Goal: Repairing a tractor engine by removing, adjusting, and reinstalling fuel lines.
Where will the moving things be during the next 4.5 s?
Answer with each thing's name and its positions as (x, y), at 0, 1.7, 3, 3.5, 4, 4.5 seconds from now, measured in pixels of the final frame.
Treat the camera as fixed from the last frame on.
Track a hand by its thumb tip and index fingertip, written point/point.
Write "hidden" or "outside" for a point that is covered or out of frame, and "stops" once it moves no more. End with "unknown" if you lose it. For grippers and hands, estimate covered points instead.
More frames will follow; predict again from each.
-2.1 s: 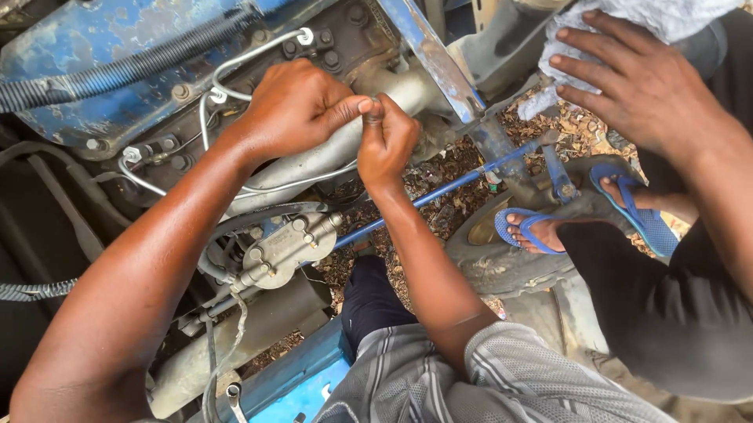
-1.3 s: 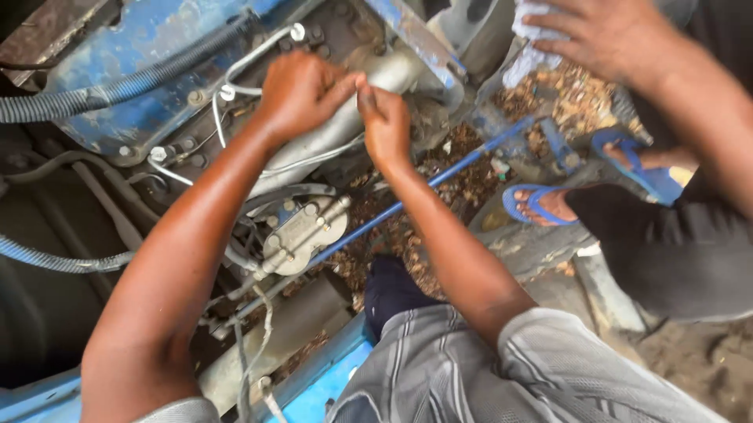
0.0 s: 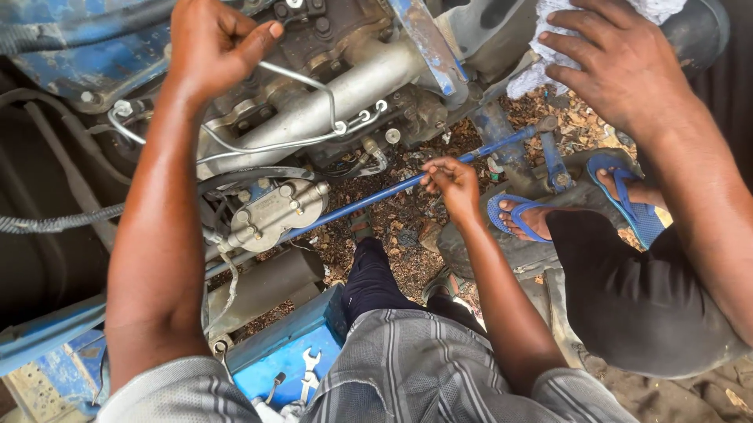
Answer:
bent silver metal fuel line: (280, 71) (285, 74) hidden (289, 59) (300, 73) (305, 71)
left hand: (271, 33)/(255, 46) (287, 2)/(278, 28) unknown
right hand: (431, 169)/(423, 166) (456, 180)/(449, 182) (451, 201)/(442, 203) (457, 59)/(437, 71) (481, 66)/(458, 80) (500, 82)/(477, 93)

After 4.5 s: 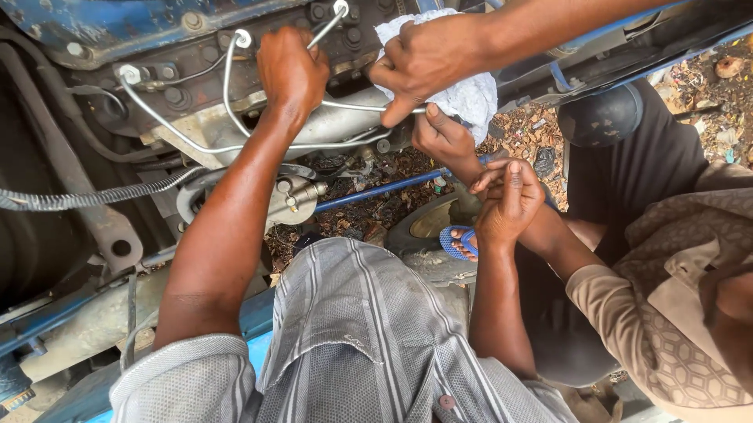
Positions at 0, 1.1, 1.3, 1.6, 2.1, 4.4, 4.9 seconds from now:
bent silver metal fuel line: (334, 105) (308, 90) (300, 90) (316, 102) (320, 103) hidden hidden
left hand: (315, 54)/(308, 63) (321, 33)/(303, 21) (329, 28)/(312, 18) (336, 29)/(304, 36) (319, 37)/(302, 40) (302, 77)/(295, 85) unknown
right hand: (516, 163)/(493, 166) (497, 215)/(477, 217) (441, 239)/(430, 240) (418, 247)/(407, 250) (414, 249)/(403, 254) (474, 303)/(474, 320) (441, 242)/(431, 244)

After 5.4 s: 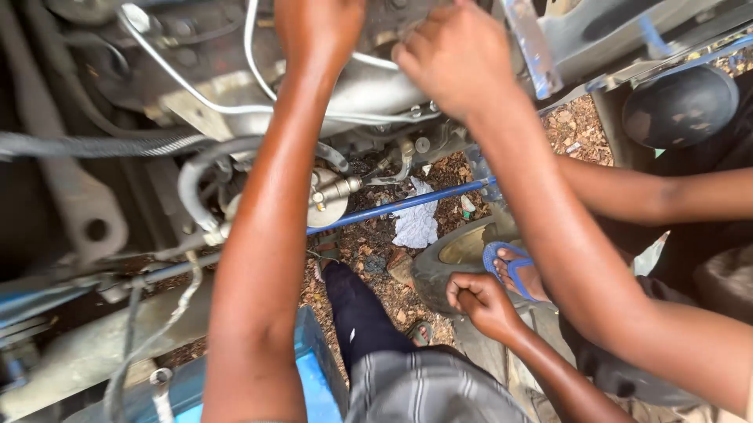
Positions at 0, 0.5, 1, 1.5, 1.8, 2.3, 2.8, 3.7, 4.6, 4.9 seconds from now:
bent silver metal fuel line: hidden (379, 137) (406, 118) stops
right hand: (466, 299)/(459, 305) (501, 306)/(490, 301) (512, 333)/(502, 326) (519, 353)/(511, 344) (528, 366)/(520, 359) (534, 361)/(526, 355) (501, 355)/(494, 348) (509, 356)/(501, 353) (508, 351)/(502, 349) (511, 352)/(505, 348)

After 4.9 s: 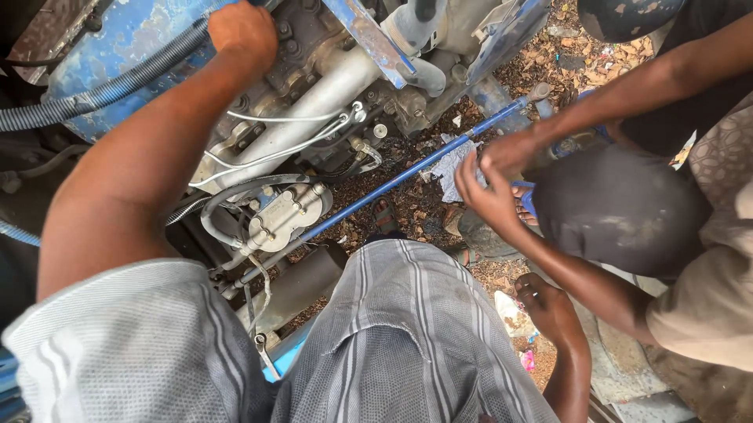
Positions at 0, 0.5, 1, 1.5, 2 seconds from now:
left hand: (263, 31)/(256, 29) (260, 37)/(258, 38) (248, 28)/(246, 20) (244, 16)/(241, 20) (250, 33)/(245, 28)

